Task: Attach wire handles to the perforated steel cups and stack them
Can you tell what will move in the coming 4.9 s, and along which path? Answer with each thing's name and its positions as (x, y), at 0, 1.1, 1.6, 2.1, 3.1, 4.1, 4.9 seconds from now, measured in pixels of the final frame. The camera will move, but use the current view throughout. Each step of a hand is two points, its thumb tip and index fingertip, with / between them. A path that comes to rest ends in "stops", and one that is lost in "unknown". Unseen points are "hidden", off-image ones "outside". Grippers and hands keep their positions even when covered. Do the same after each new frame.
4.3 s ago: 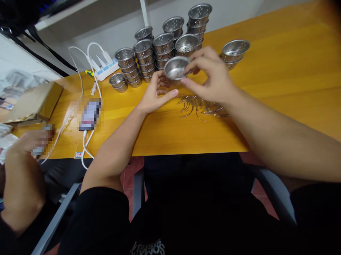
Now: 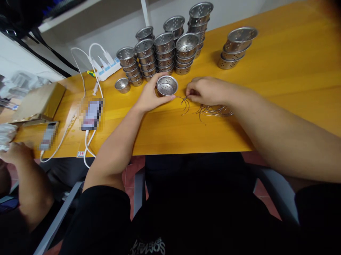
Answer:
perforated steel cup: (167, 86) (165, 82) (162, 81) (161, 81) (177, 86) (178, 87) (174, 87)
curved wire handle: (185, 98) (188, 78) (192, 71) (191, 74) (184, 80) (184, 81) (177, 87)
left hand: (173, 102)/(168, 75) (169, 95)/(164, 70) (171, 95)/(162, 67) (170, 96)/(162, 74) (179, 103)/(175, 76) (185, 103)/(179, 77) (178, 103)/(177, 79)
right hand: (189, 96)/(186, 98) (180, 81)/(180, 81) (181, 74)/(184, 77) (179, 77)/(189, 79) (173, 79)/(185, 80) (172, 82)/(185, 80) (168, 91)/(185, 85)

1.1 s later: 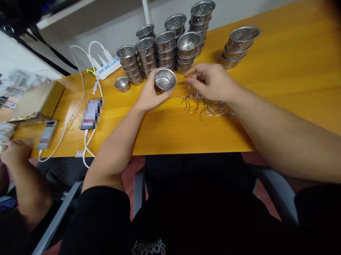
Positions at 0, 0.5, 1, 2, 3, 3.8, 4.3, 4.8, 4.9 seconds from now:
perforated steel cup: (165, 81) (163, 80) (161, 80) (178, 85) (179, 87) (174, 87) (174, 86) (173, 84) (171, 84)
curved wire handle: (189, 77) (193, 70) (192, 73) (185, 79) (185, 80) (178, 86) (178, 86) (175, 85) (174, 85)
left hand: (169, 95)/(165, 69) (172, 94)/(163, 66) (171, 95)/(162, 73) (180, 102)/(176, 75) (186, 102)/(180, 76) (179, 102)/(178, 78) (180, 101)/(178, 79) (177, 98)/(172, 75) (176, 98)/(172, 74)
right hand: (181, 81)/(180, 80) (182, 73)/(185, 76) (180, 76)/(190, 78) (174, 78)/(186, 80) (173, 81)/(185, 79) (169, 90)/(186, 84) (171, 94)/(185, 85) (174, 84)/(182, 79) (175, 86)/(182, 83)

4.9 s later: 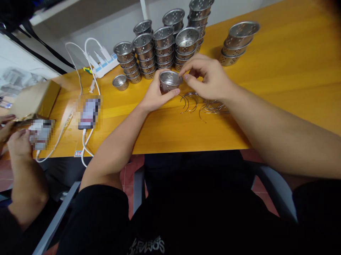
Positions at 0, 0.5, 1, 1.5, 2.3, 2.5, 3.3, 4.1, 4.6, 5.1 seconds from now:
perforated steel cup: (170, 81) (171, 81) (240, 10) (251, 17) stops
perforated steel cup: (120, 83) (120, 83) (120, 83) (120, 83) (120, 83) (118, 79) (110, 66) (156, 73) (159, 75) (160, 79)
curved wire handle: hidden hidden hidden hidden hidden hidden (188, 93) (192, 69) stops
left hand: (175, 96)/(170, 72) (174, 97)/(172, 70) (174, 88)/(171, 68) (176, 90)/(172, 70) (154, 70)/(149, 57) (127, 62)/(113, 55) (124, 62)/(96, 53) (167, 87)/(155, 59) (166, 92)/(157, 65) (169, 95)/(163, 69)
right hand: (174, 84)/(180, 80) (174, 95)/(170, 87) (227, 32)/(239, 18) (244, 42)/(257, 19) (242, 36)/(261, 4) (237, 24)/(236, 18) (189, 96)/(196, 93) (183, 75)/(184, 73) (181, 75)/(185, 75) (178, 78)/(189, 74)

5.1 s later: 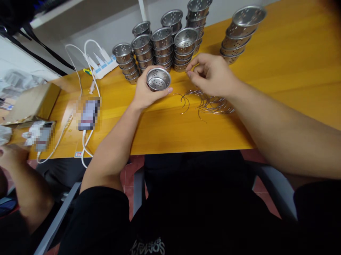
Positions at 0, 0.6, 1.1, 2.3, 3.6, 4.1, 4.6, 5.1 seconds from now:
perforated steel cup: (158, 80) (158, 73) (157, 77) (172, 85) (174, 87) (169, 87) stops
curved wire handle: (191, 67) (191, 68) (189, 69) (180, 78) (179, 81) (176, 85) (174, 89) (172, 90)
left hand: (168, 96)/(162, 70) (163, 88)/(156, 62) (167, 91)/(158, 66) (178, 100)/(174, 76) (182, 101)/(175, 79) (175, 97)/(175, 84) (179, 102)/(175, 82) (179, 102)/(175, 82)
right hand: (177, 78)/(187, 75) (177, 78)/(188, 75) (177, 79)/(187, 76) (170, 78)/(178, 79) (169, 84)/(176, 81) (177, 90)/(178, 84) (173, 93)/(182, 84) (171, 95)/(180, 85)

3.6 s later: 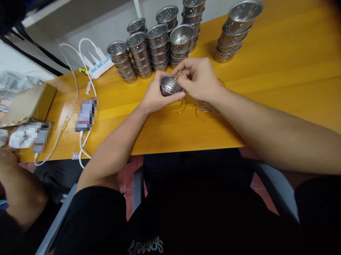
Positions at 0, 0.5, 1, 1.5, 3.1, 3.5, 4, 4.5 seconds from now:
perforated steel cup: (170, 86) (166, 86) (168, 87) (167, 87) hidden (252, 5) (250, 7) (248, 10)
curved wire handle: (175, 79) (171, 84) (169, 88) (168, 89) hidden hidden hidden hidden
left hand: (179, 100)/(171, 78) (171, 96)/(172, 83) (176, 101)/(171, 81) (176, 101)/(172, 81) (171, 95)/(166, 73) (170, 96)/(168, 76) stops
right hand: (165, 83)/(172, 80) (172, 89)/(174, 83) (169, 92)/(178, 83) (167, 94)/(176, 84) unknown

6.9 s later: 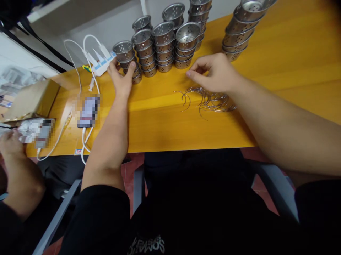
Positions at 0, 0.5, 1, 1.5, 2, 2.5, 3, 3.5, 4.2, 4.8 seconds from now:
perforated steel cup: (123, 51) (124, 53) (116, 54) (136, 54) (149, 70) (148, 73) (149, 73) (147, 65) (153, 70) (159, 71)
perforated steel cup: (126, 62) (127, 65) (120, 67) (139, 70) (150, 79) (149, 81) (151, 83) (153, 86) hidden hidden
short stack of perforated steel cups: (135, 74) (136, 77) (132, 79) (123, 73) stops
curved wire handle: hidden hidden hidden hidden hidden (186, 95) (188, 90) (194, 69) (195, 66) (190, 68)
left hand: (168, 75)/(158, 68) (133, 67)/(132, 65) (127, 66)/(112, 59) (150, 64)/(142, 57) (159, 83)/(147, 68) (156, 87)/(146, 71) (160, 81)/(148, 71) (159, 77)/(145, 58) (170, 76)/(153, 57) (166, 86)/(159, 59)
right hand: (179, 78)/(189, 78) (179, 78)/(188, 80) (181, 77)/(187, 81) (179, 77)/(188, 81) (184, 92)/(189, 87) (188, 96)/(190, 92) (184, 94)/(190, 90) (192, 74)/(190, 71) (186, 71)/(193, 71) (185, 73)/(188, 72)

